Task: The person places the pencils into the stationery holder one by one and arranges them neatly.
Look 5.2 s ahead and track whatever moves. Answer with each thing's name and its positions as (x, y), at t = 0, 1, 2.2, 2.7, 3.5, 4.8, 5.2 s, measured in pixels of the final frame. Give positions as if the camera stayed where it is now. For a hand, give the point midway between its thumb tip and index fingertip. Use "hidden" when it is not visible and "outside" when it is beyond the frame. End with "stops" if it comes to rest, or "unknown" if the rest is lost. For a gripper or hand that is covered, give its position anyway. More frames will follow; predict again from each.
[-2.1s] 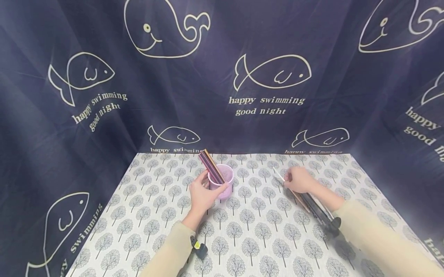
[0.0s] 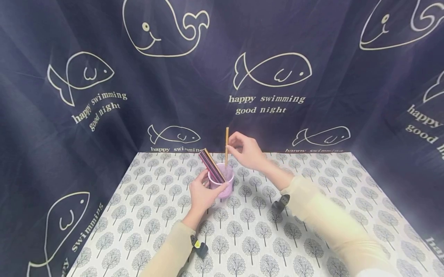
yellow-orange pencil: (227, 148) (218, 161) (216, 164) stops
dark gray pencil: hidden (299, 192) (299, 192) (299, 192) (299, 192) (300, 189) (282, 169)
right hand: (232, 147) (221, 160) (260, 151) (287, 157) (296, 178) (294, 171) (280, 152)

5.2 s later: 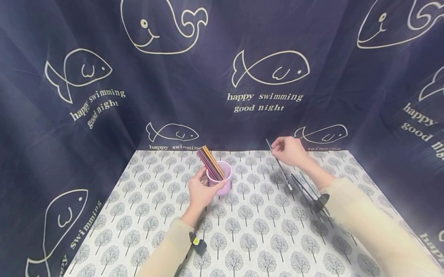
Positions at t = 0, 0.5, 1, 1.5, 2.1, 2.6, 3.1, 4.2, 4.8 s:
dark gray pencil: (280, 165) (249, 144) (225, 147) (216, 160) (213, 164) stops
right hand: (278, 150) (253, 134) (230, 138) (218, 153) (214, 159) (217, 157) (252, 146) (300, 177) (301, 186)

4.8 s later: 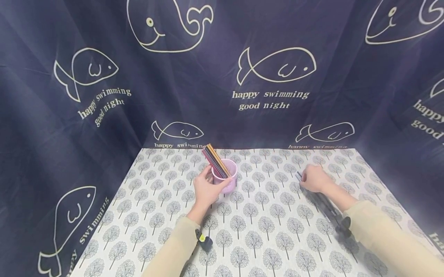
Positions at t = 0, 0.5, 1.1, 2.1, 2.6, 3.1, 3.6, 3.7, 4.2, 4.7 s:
teal-blue pencil: (314, 192) (308, 189) (283, 149) (233, 148) (226, 159) (221, 162) (218, 162) stops
right hand: (307, 184) (304, 169) (290, 136) (240, 137) (228, 152) (222, 155) (218, 155) (218, 156) (228, 152) (264, 139)

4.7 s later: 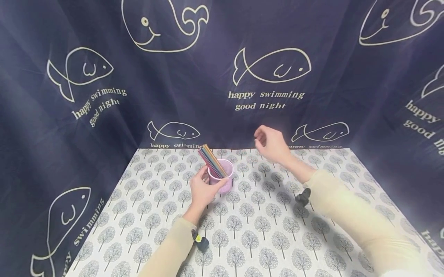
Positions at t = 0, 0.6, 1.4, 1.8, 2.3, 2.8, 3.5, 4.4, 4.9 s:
dark navy pencil: (310, 190) (310, 190) (310, 190) (312, 192) (306, 184) (276, 158) (240, 141) (222, 160) (218, 161)
right hand: (260, 139) (290, 145) (301, 171) (303, 177) (299, 166) (275, 143) (248, 130) (223, 152) (216, 152)

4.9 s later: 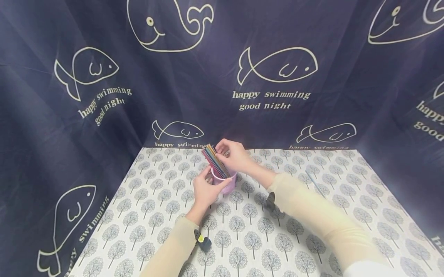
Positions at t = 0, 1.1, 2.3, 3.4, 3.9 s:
light gray-blue pencil: (316, 185) (316, 185) (316, 185) (322, 194) (317, 184)
right hand: (220, 152) (244, 143) (309, 156) (317, 182) (311, 161)

